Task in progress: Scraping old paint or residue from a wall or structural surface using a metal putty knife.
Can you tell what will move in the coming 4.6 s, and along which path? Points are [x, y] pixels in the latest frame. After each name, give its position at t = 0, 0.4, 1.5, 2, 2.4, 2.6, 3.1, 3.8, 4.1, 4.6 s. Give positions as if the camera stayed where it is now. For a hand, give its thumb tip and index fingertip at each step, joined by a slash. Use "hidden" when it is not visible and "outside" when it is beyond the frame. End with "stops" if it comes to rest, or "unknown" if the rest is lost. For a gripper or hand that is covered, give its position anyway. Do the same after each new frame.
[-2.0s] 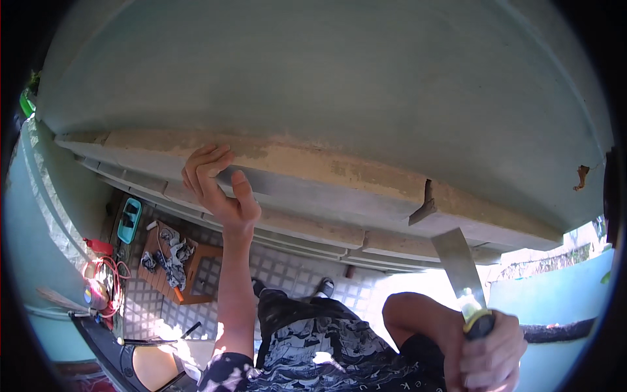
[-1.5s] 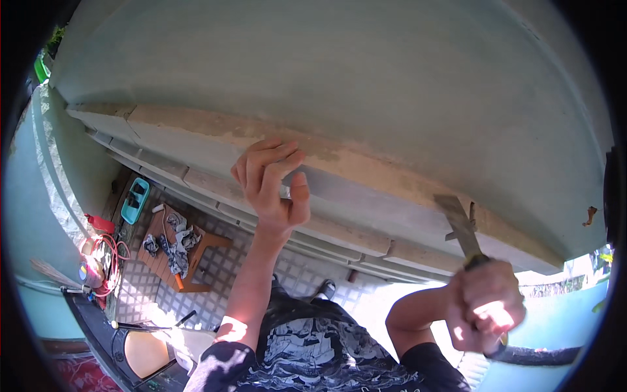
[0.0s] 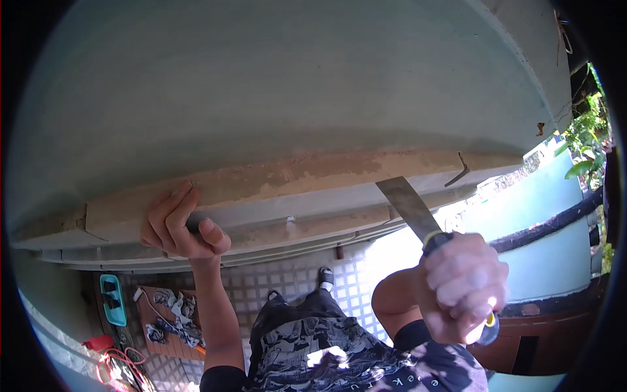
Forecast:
metal putty knife with black and yellow handle: [433, 238] [421, 213] [431, 214] [432, 197] [443, 196] [442, 193] [436, 201] [443, 200] [434, 211] [432, 199]
right hand: [461, 314]/[459, 310] [434, 286]/[448, 293] [449, 276]/[458, 281] [466, 261]/[466, 267] [487, 252]/[482, 258] [496, 256]/[482, 260] [489, 255]/[473, 262] [491, 260]/[478, 270] [484, 274]/[466, 274] [469, 260]/[452, 271]

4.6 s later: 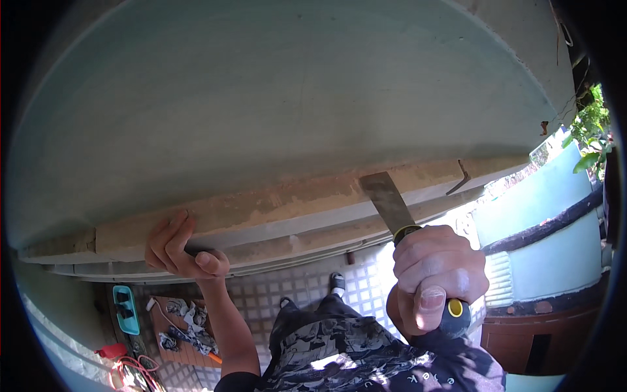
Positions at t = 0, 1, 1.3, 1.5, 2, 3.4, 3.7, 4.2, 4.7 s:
metal putty knife with black and yellow handle: [405, 231] [406, 248] [407, 233] [414, 237] [420, 237] [403, 248] [417, 270] [405, 228] [388, 236]
left hand: [196, 258]/[186, 221] [195, 256]/[187, 223] [196, 252]/[188, 219] [197, 251]/[189, 218] [202, 244]/[191, 213] [207, 238]/[190, 215] [212, 245]/[188, 222] [204, 250]/[186, 226] [207, 248]/[189, 225]
right hand: [438, 301]/[428, 303] [445, 285]/[439, 296] [454, 286]/[436, 289] [457, 286]/[452, 293] [454, 263]/[446, 276] [446, 259]/[433, 267] [460, 308]/[446, 305] [441, 295]/[429, 286] [388, 308]/[408, 309]

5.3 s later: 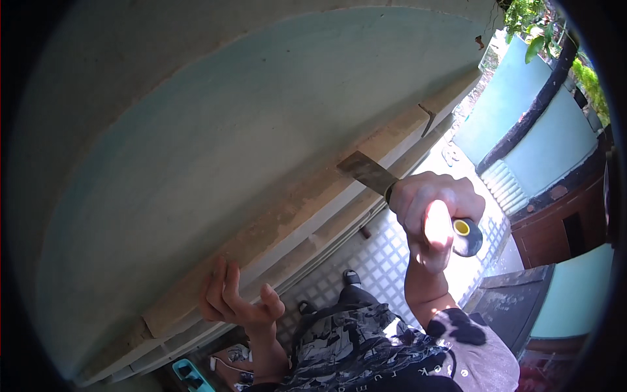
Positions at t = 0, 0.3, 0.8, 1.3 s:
metal putty knife with black and yellow handle: [392, 189] [399, 194] [415, 184] [413, 181]
right hand: [438, 243]/[431, 239] [441, 231]/[448, 238] [471, 199]/[459, 222] [472, 193]/[456, 218]

